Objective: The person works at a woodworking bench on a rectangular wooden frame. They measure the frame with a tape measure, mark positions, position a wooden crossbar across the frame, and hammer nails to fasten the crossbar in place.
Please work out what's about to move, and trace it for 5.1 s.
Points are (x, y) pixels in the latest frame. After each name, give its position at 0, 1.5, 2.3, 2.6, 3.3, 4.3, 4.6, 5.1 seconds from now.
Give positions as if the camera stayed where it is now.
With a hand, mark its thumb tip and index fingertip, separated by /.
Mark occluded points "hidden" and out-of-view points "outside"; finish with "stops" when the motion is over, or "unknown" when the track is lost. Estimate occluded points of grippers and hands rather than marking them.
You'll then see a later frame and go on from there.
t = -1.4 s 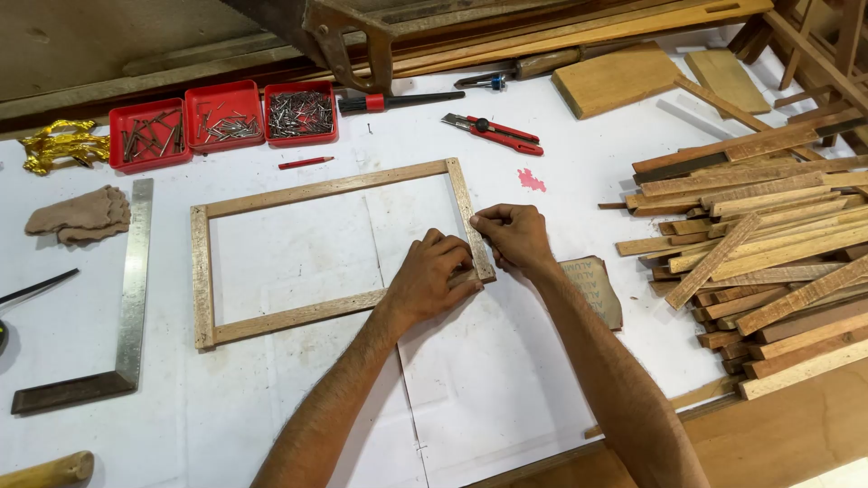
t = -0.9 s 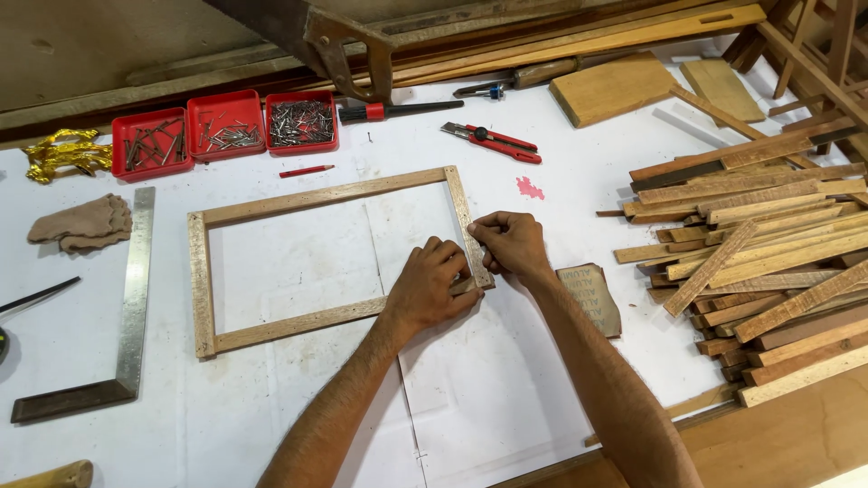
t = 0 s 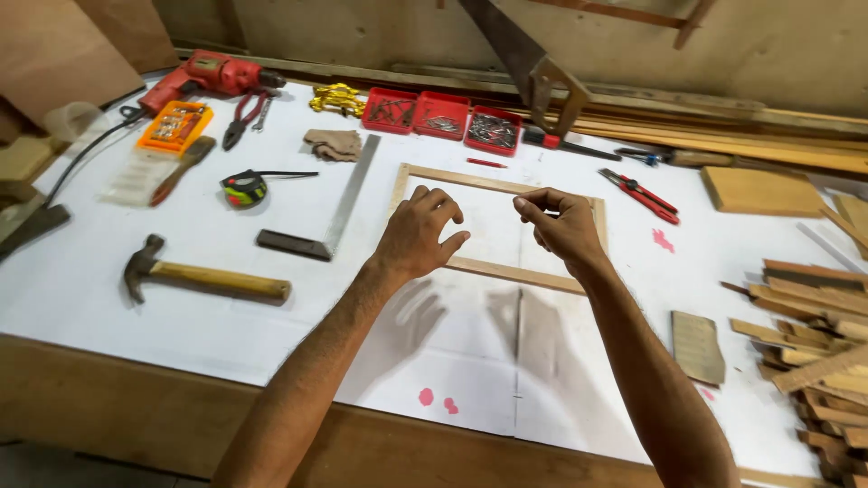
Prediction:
black and green tape measure: (244, 188) (251, 182) (412, 168) (472, 198) (490, 246) (622, 281) (620, 289) (618, 289)
left hand: (465, 237)/(455, 222) (233, 194)/(201, 162) (403, 200)/(377, 146) (469, 226)/(451, 178) (460, 253)/(455, 243) (488, 247)/(481, 248) stops
right hand: (518, 202)/(517, 206) (230, 193)/(240, 159) (409, 196)/(432, 137) (454, 223)/(468, 169) (457, 272)/(472, 219) (614, 273)/(613, 259) (620, 281)/(616, 262) (613, 285)/(612, 264)

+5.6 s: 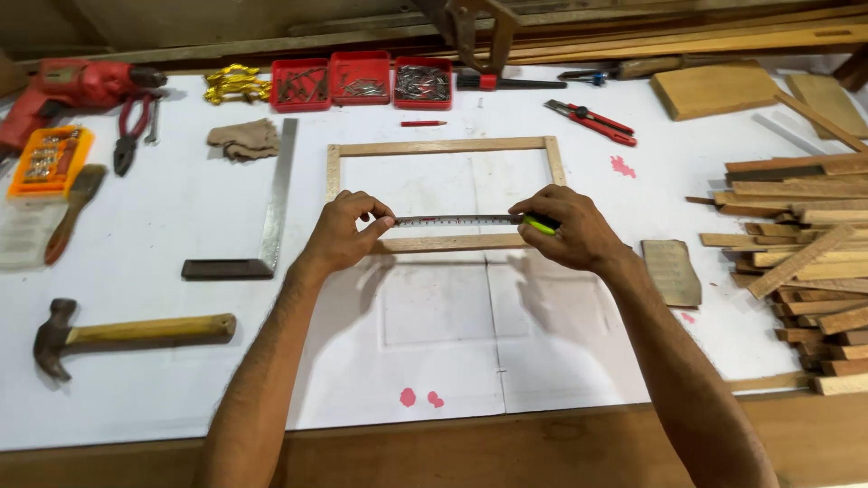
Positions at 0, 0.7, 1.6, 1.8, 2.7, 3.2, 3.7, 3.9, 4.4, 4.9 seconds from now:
black and green tape measure: (541, 221) (490, 240) (495, 236) (466, 228) (167, 223) (167, 205) (174, 210) stops
left hand: (392, 222)/(389, 222) (357, 246)/(351, 246) (348, 240)/(346, 240) (316, 240)/(312, 243) (123, 257)/(109, 241) (136, 225)/(127, 214) (122, 229)/(107, 209) (125, 226)/(112, 207) (250, 189)/(242, 175) (366, 149)/(362, 138)
right hand: (523, 228)/(515, 214) (474, 232)/(477, 236) (484, 231)/(478, 233) (446, 233)/(440, 226) (156, 263)/(139, 204) (156, 230)/(140, 179) (185, 222)/(157, 172) (203, 212)/(179, 167) (324, 206)/(314, 164) (456, 162)/(458, 141)

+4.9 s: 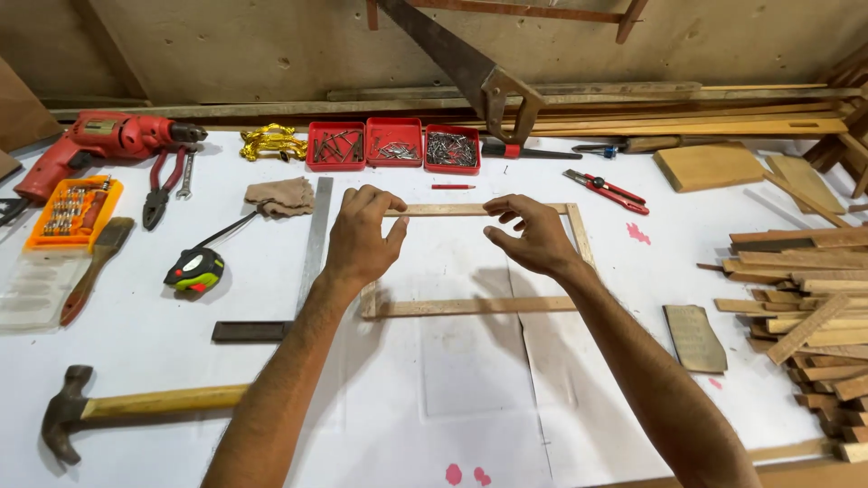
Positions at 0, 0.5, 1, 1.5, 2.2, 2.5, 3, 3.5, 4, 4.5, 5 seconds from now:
small metal nail: hidden hidden hidden hidden (465, 154) (464, 171) (397, 225) (275, 286) (243, 308) (257, 305) (257, 305)
left hand: (405, 221)/(401, 211) (423, 200)/(420, 193) (428, 176)/(425, 171) (427, 162)/(427, 155) (453, 160)/(449, 150) (465, 175)/(459, 170) (389, 246)/(376, 246) (261, 297)/(249, 298) (229, 313)/(221, 311) (226, 315)/(217, 306) (288, 288)/(277, 280)
right hand: (488, 231)/(488, 211) (492, 196)/(491, 190) (473, 175)/(474, 172) (456, 163)/(461, 165) (468, 149)/(468, 150) (472, 164)/(468, 155) (420, 232)/(406, 203) (278, 285)/(271, 260) (245, 302)/(239, 283) (254, 297)/(247, 283) (331, 284)/(326, 263)

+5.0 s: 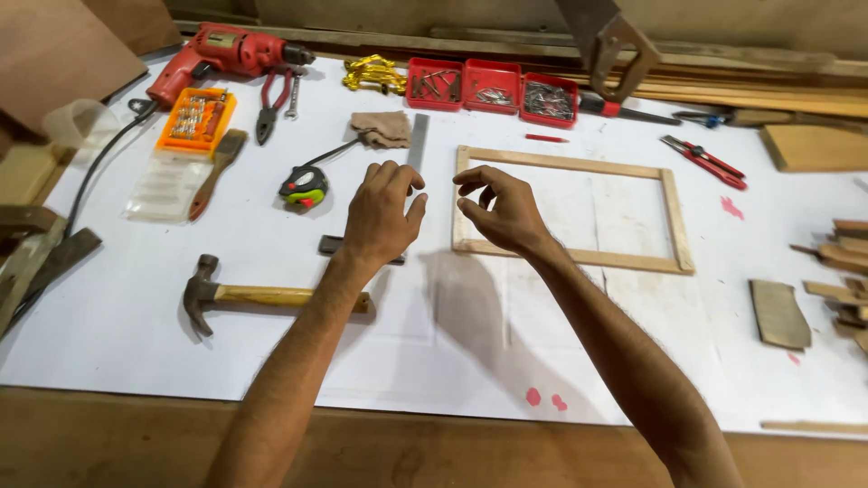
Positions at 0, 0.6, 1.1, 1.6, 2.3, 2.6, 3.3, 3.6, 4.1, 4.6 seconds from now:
short wooden crossbar strip: hidden hidden hidden hidden outside outside outside outside outside (753, 196)
left hand: (424, 198)/(417, 188) (697, 228)/(698, 215) (865, 302)/outside outside outside outside outside outside outside (733, 174)/(749, 142)
right hand: (461, 202)/(458, 182) (753, 253)/(766, 230) outside outside outside outside outside outside outside (766, 229)/(767, 216)

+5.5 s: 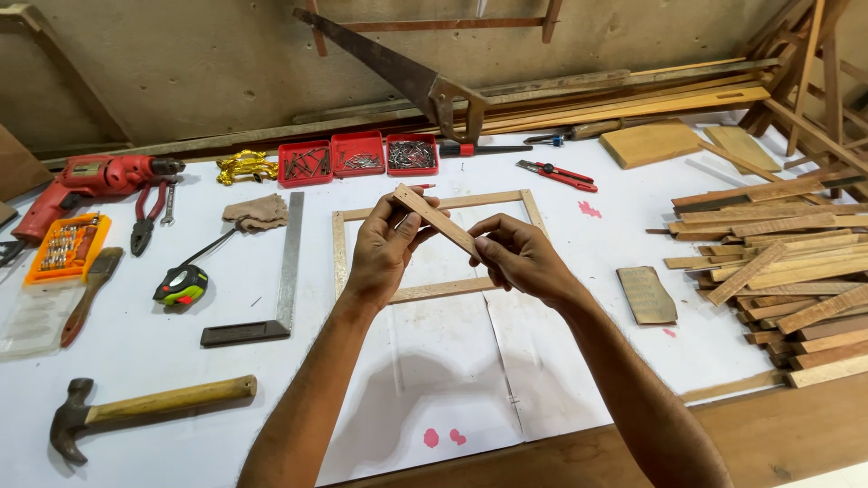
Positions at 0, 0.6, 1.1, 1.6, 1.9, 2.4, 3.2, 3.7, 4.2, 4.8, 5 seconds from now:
short wooden crossbar strip: (446, 228) (428, 233) (426, 238) (407, 264) (423, 255) (436, 250) (439, 253) (441, 256) (432, 253) stops
left hand: (416, 214)/(425, 196) (394, 220)/(404, 198) (393, 223)/(403, 204) (378, 232)/(383, 220) (396, 244)/(392, 225) (425, 255)/(423, 229) (433, 262)/(425, 237) (434, 267)/(428, 239) (353, 255)/(344, 232) (147, 323)/(121, 303) (142, 319)/(112, 298)
right hand: (480, 238)/(470, 240) (459, 246)/(451, 246) (456, 253)/(447, 251) (408, 271)/(408, 276) (421, 256)/(421, 257) (432, 246)/(436, 248) (437, 249)/(443, 242) (439, 253)/(448, 243) (393, 250)/(407, 233) (195, 303)/(209, 272) (165, 306)/(180, 270)

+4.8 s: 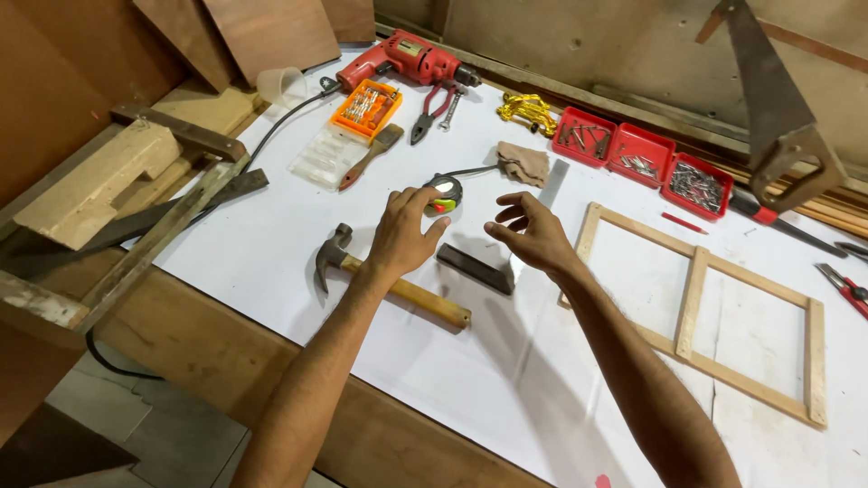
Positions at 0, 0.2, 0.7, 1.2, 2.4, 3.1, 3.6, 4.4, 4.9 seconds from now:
black and green tape measure: (442, 194) (439, 188) (449, 184) (573, 197) (718, 377) (716, 385) (718, 387) (747, 287) (748, 289)
left hand: (445, 223)/(438, 194) (429, 211)/(418, 180) (436, 198)/(426, 170) (559, 212)/(561, 188) (631, 335)/(613, 322) (593, 322)/(582, 314) (597, 321)/(586, 312) (628, 219)/(624, 218) (624, 215)/(620, 214)
right hand: (485, 227)/(501, 204) (453, 212)/(472, 185) (448, 193)/(464, 171) (570, 229)/(641, 143) (726, 386)/(716, 369) (715, 368)/(703, 368) (717, 371)/(705, 370) (741, 281)/(738, 267) (747, 275)/(740, 267)

